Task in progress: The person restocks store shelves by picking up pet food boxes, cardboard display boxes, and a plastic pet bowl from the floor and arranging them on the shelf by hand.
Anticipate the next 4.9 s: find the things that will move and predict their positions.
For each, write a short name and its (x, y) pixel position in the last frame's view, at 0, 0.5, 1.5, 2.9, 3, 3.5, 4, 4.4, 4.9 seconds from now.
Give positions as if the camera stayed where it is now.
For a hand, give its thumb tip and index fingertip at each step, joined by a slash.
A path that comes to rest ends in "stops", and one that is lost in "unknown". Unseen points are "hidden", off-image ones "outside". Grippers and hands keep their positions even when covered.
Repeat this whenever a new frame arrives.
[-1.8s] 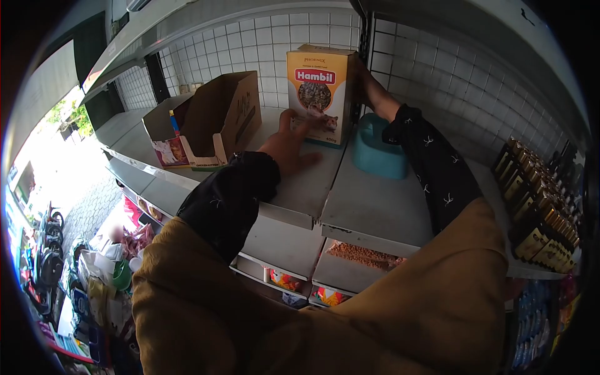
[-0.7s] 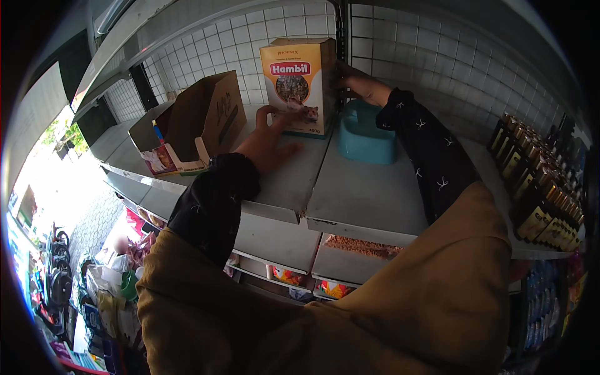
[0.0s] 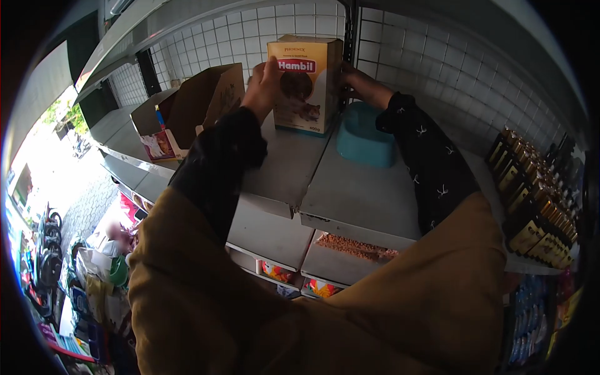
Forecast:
left hand: (282, 67)/(270, 62) (277, 54)/(287, 68) (282, 60)/(283, 74) (293, 94)/(290, 88) (292, 93)/(288, 88) (270, 84)/(252, 65) (118, 248)/(119, 228) (142, 323)/(145, 318) (169, 355)/(172, 351)
right hand: (335, 80)/(327, 69) (329, 81)/(328, 65) (317, 90)/(323, 65) (321, 126)/(326, 71) (321, 125)/(326, 72) (331, 127)/(337, 94) (189, 250)/(179, 211) (158, 295)/(155, 285) (160, 313)/(159, 312)

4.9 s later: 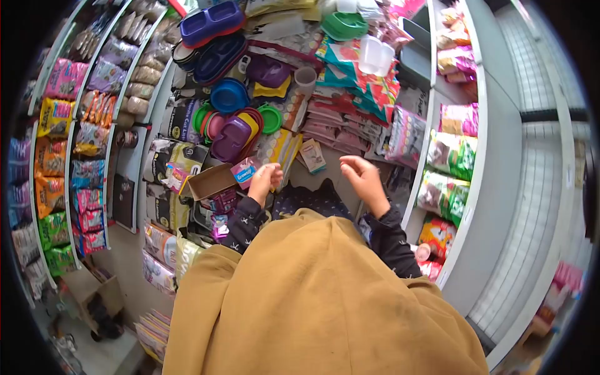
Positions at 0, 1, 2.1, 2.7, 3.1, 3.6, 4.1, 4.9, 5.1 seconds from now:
yellow Hambil pet food box: (313, 157) (311, 151) (327, 145) (406, 110) (471, 209) (467, 364) hidden outside outside
left hand: (271, 166)/(278, 165) (307, 164)/(302, 167) (322, 157)/(314, 150) (382, 133)/(379, 106) (424, 217)/(446, 178) (450, 345)/(483, 325) outside (506, 364)/(518, 360) (504, 367)/(516, 363)
right hand: (345, 167)/(343, 159) (319, 160)/(324, 152) (337, 151)/(339, 144) (418, 138)/(428, 118) (453, 255)/(486, 237) outside unknown

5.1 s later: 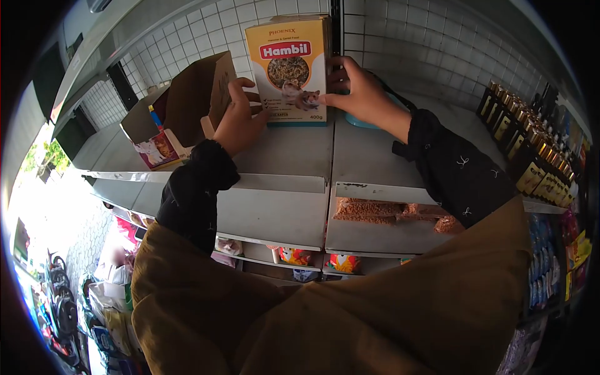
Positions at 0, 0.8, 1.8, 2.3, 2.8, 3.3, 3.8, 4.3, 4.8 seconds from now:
left hand: (270, 110)/(258, 94) (276, 107)/(259, 86) (278, 108)/(272, 91) (278, 109)/(272, 91) (285, 91)/(285, 87) (281, 91)/(279, 90) (259, 79)/(241, 58) (232, 278)/(235, 268) (221, 361)/(222, 355)
right hand: (322, 100)/(326, 66) (322, 98)/(329, 65) (320, 111)/(325, 85) (319, 111)/(326, 83) (312, 99)/(327, 75) (312, 98)/(323, 82) (338, 64)/(348, 27) (278, 271)/(267, 258) (221, 327)/(212, 324)

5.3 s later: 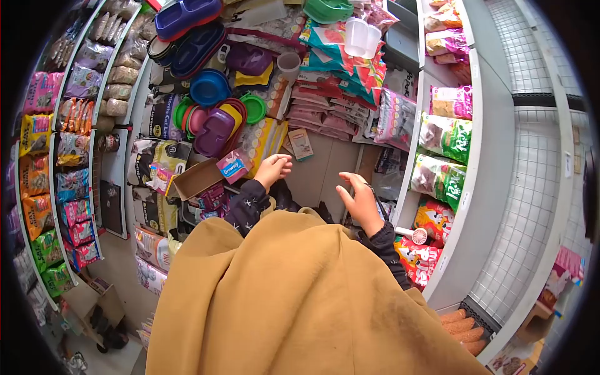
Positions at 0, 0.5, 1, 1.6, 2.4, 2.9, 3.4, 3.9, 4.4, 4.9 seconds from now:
yellow Hambil pet food box: (301, 143) (301, 143) (301, 143) (300, 143) (316, 145) (370, 102) (452, 122) (507, 256) outside outside
left hand: (285, 158)/(290, 158) (284, 153)/(287, 155) (294, 154)/(295, 157) (297, 145)/(294, 149) (305, 144)/(306, 145) (355, 110)/(348, 98) (433, 126)/(436, 95) (487, 248)/(518, 220) (489, 364)/(518, 356) outside
right hand: (341, 187)/(343, 174) (332, 168)/(333, 161) (324, 150)/(325, 147) (306, 152)/(311, 142) (324, 147)/(323, 144) (388, 117)/(386, 105) (451, 163)/(467, 138) (479, 288)/(509, 280) outside unknown

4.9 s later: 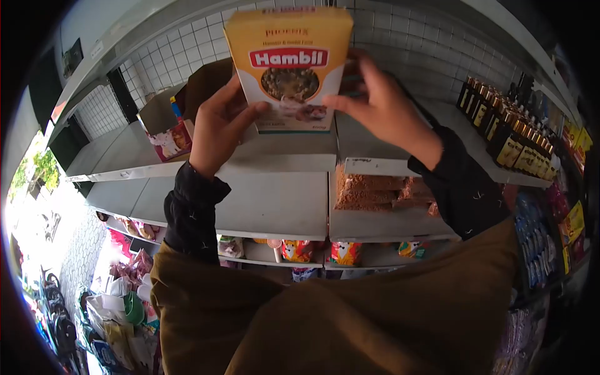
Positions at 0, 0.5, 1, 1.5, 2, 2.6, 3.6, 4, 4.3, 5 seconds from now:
left hand: (264, 109)/(256, 73) (275, 107)/(268, 85) (277, 117)/(256, 82) (277, 115)/(263, 82) (279, 117)/(265, 82) (235, 191)/(229, 173) (218, 343)/(222, 344) (235, 333)/(236, 334) (260, 334)/(261, 335) (260, 335)/(269, 340)
right hand: (329, 103)/(333, 53) (323, 98)/(325, 65) (322, 98)/(330, 62) (319, 94)/(335, 51) (319, 97)/(334, 54) (348, 180)/(340, 163) (212, 331)/(211, 330) (230, 330)/(229, 328) (244, 322)/(241, 320) (259, 329)/(250, 324)

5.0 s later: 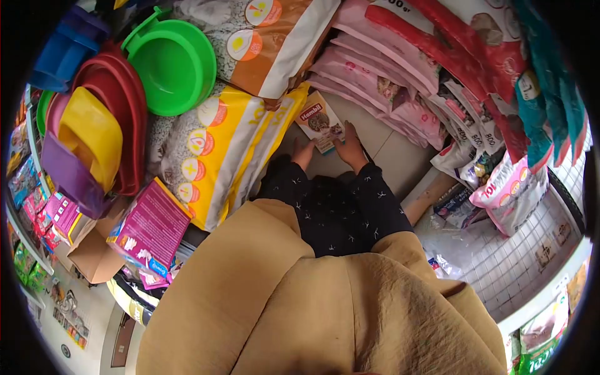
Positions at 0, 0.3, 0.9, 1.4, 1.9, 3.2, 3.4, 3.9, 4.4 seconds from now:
yellow Hambil pet food box: (320, 122) (320, 127) (356, 204) hidden hidden hidden hidden hidden hidden
left hand: (316, 138)/(299, 138) (318, 136)/(319, 135) (329, 222)/(319, 194) unknown
right hand: (331, 140)/(347, 119) (330, 141)/(343, 123) (363, 227)/(373, 203) unknown

